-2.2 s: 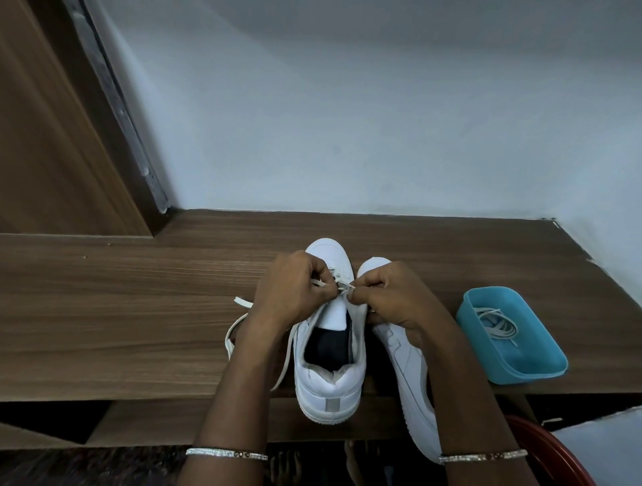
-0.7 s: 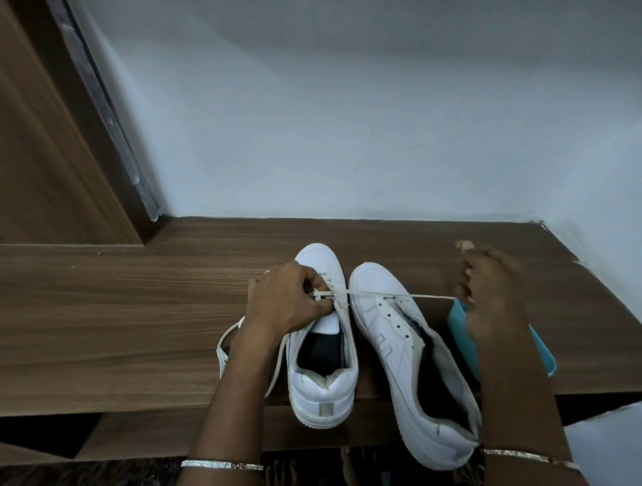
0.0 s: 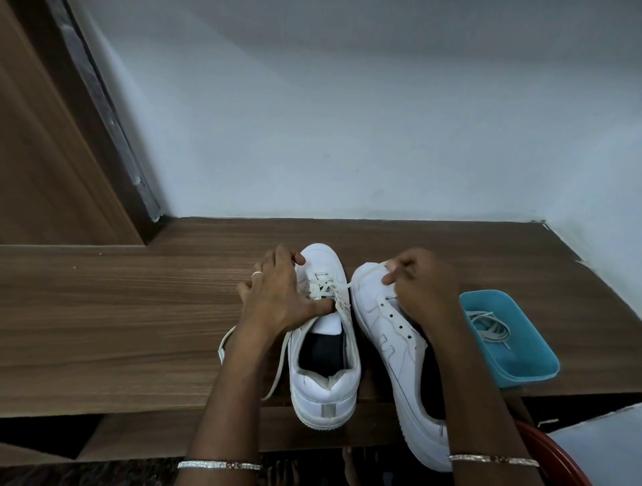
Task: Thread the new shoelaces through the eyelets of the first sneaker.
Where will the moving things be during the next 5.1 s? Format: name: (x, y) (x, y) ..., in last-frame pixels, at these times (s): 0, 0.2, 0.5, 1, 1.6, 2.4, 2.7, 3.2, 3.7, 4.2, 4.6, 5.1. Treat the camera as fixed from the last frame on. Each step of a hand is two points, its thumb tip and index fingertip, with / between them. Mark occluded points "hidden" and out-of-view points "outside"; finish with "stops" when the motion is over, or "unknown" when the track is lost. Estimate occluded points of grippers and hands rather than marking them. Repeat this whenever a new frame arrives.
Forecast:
left hand: (335, 299)/(301, 261) (336, 299)/(300, 262) (337, 300)/(300, 263) (337, 302)/(302, 265) (341, 302)/(320, 257) (332, 293)/(331, 267) (323, 279)/(322, 272) (316, 303)/(306, 311) (298, 283)/(302, 305) (298, 281)/(293, 298) (324, 288)/(308, 290) (321, 303)/(309, 307)
right hand: (390, 264)/(387, 270) (468, 253)/(451, 253) (433, 238)/(430, 247) (343, 275)/(360, 303) (356, 277)/(362, 290) (429, 239)/(426, 254) (421, 250)/(420, 259) (352, 288)/(361, 295) (342, 292)/(357, 304) (338, 290)/(351, 289) (383, 258)/(367, 247) (358, 267)/(348, 260)

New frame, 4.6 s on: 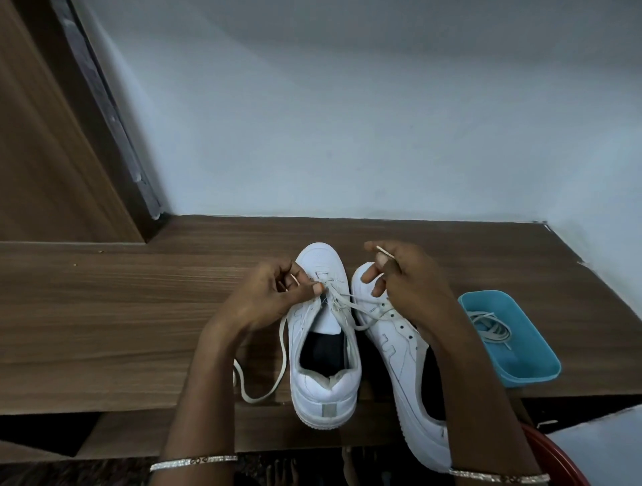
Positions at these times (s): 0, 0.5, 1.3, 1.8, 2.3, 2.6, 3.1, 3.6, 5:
white flat shoelace: (332, 291) (331, 291) (310, 297) (309, 297) (298, 299) (291, 296) (303, 297) (295, 297) (300, 301)
left hand: (325, 288)/(310, 289) (322, 303)/(310, 306) (300, 304)/(303, 305) (303, 298)/(307, 300) (251, 265)/(255, 274) (207, 253)/(215, 254) (293, 300)/(289, 306) (247, 238)/(245, 255) (302, 287)/(302, 279)
right hand: (385, 258)/(368, 247) (359, 267)/(349, 259) (320, 302)/(319, 299) (314, 301)/(316, 298) (314, 305)/(319, 299) (314, 306)/(318, 298) (314, 307)/(320, 277) (312, 311)/(323, 277) (308, 315)/(320, 287)

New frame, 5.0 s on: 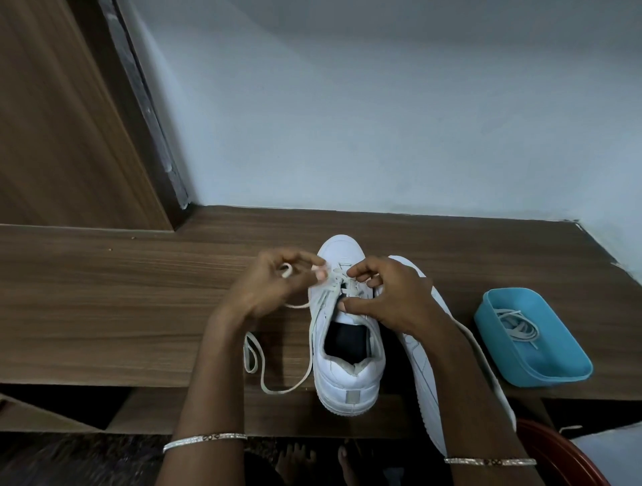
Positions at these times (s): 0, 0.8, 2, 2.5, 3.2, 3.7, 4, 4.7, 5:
white flat shoelace: (325, 290) (334, 286) (338, 287) (339, 285) (320, 300) (320, 310) (306, 297) (329, 286) (334, 277)
left hand: (328, 276)/(328, 268) (316, 272)/(321, 286) (332, 288)/(329, 296) (323, 281)/(324, 293) (315, 290)/(311, 315) (326, 298)/(322, 309) (317, 262)/(316, 261) (297, 263)/(298, 257) (295, 265)/(296, 260)
right hand: (333, 304)/(345, 277) (333, 299)/(346, 279) (372, 291)/(344, 257) (357, 287)/(354, 284) (330, 306)/(329, 280) (338, 285)/(335, 289) (326, 276)/(332, 284) (398, 228)/(401, 246) (478, 222)/(465, 225)

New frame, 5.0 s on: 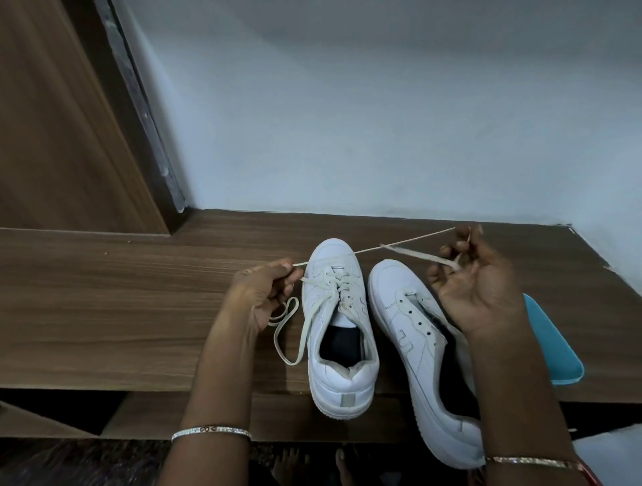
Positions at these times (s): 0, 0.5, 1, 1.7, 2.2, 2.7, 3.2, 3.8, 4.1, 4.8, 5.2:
white flat shoelace: (329, 281) (334, 294) (331, 282) (336, 284) (334, 282) (329, 296) (344, 291) (347, 290) (341, 286) stops
left hand: (291, 269)/(291, 263) (358, 255)/(370, 253) (326, 252)/(326, 267) (348, 240)/(359, 241) (333, 265)/(334, 270) (340, 286)/(338, 285) (341, 293)/(341, 294) (350, 300)/(347, 294) (356, 303)/(341, 271) (354, 324)/(326, 255) (348, 322)/(321, 251)
right hand: (471, 226)/(458, 229) (343, 261)/(337, 280) (375, 257)/(374, 268) (350, 272)/(344, 264) (357, 276)/(360, 265) (346, 312)/(354, 299) (352, 308)/(356, 302) (357, 303)/(356, 297) (371, 294)/(368, 297) (386, 269)/(386, 270) (396, 268)/(391, 272)

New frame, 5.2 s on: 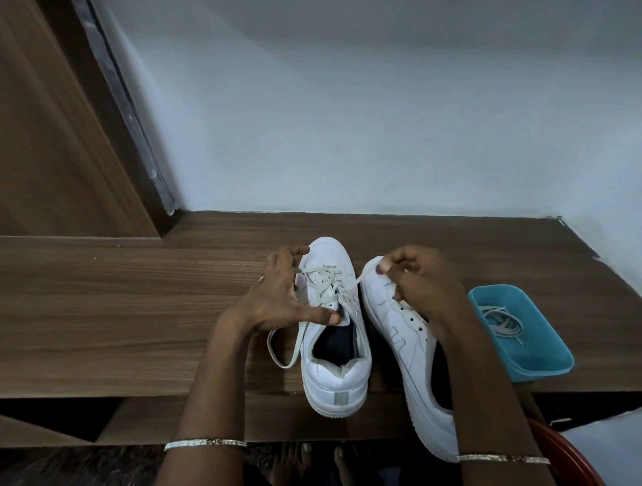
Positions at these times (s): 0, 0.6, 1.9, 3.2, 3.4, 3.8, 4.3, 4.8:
white flat shoelace: (330, 286) (332, 289) (331, 287) (339, 286) (338, 288) (331, 287) (320, 296) (319, 298)
left hand: (340, 321)/(312, 250) (339, 320)/(309, 248) (318, 289)/(319, 301) (341, 309)/(320, 297) (337, 314)/(319, 302) (319, 308)/(315, 304) (313, 309)/(313, 303) (309, 300)/(314, 298)
right hand: (387, 265)/(382, 269) (351, 285)/(351, 280) (348, 295)/(355, 303) (351, 269)/(357, 259) (378, 270)/(361, 258) (344, 279)/(340, 270) (325, 299)/(323, 297) (320, 305)/(324, 300)

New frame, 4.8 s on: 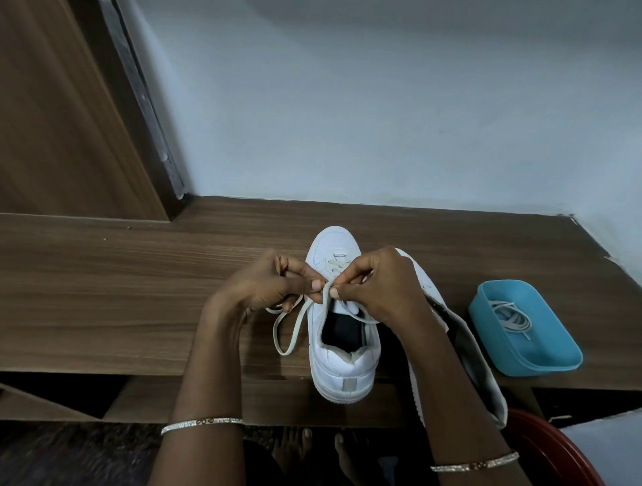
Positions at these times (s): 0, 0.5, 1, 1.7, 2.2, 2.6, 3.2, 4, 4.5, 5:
white flat shoelace: (329, 286) (327, 287) (300, 288) (305, 277) (310, 298) (300, 280) (308, 290) (300, 306) (298, 292) (300, 279)
left hand: (319, 287)/(324, 286) (317, 284)/(322, 287) (245, 217)/(253, 228) (270, 214)/(272, 227) (324, 293)/(322, 289) (275, 221)/(270, 237) (323, 268)/(313, 266) (317, 271)/(308, 298) (311, 262)/(312, 260) (310, 235)/(323, 215)
right hand: (330, 293)/(334, 287) (326, 305)/(337, 282) (330, 305)/(335, 266) (335, 310)/(348, 269) (335, 310)/(350, 265) (337, 310)/(352, 263) (340, 313)/(348, 283) (334, 314)/(344, 286) (331, 306)/(343, 283) (296, 264)/(299, 267)

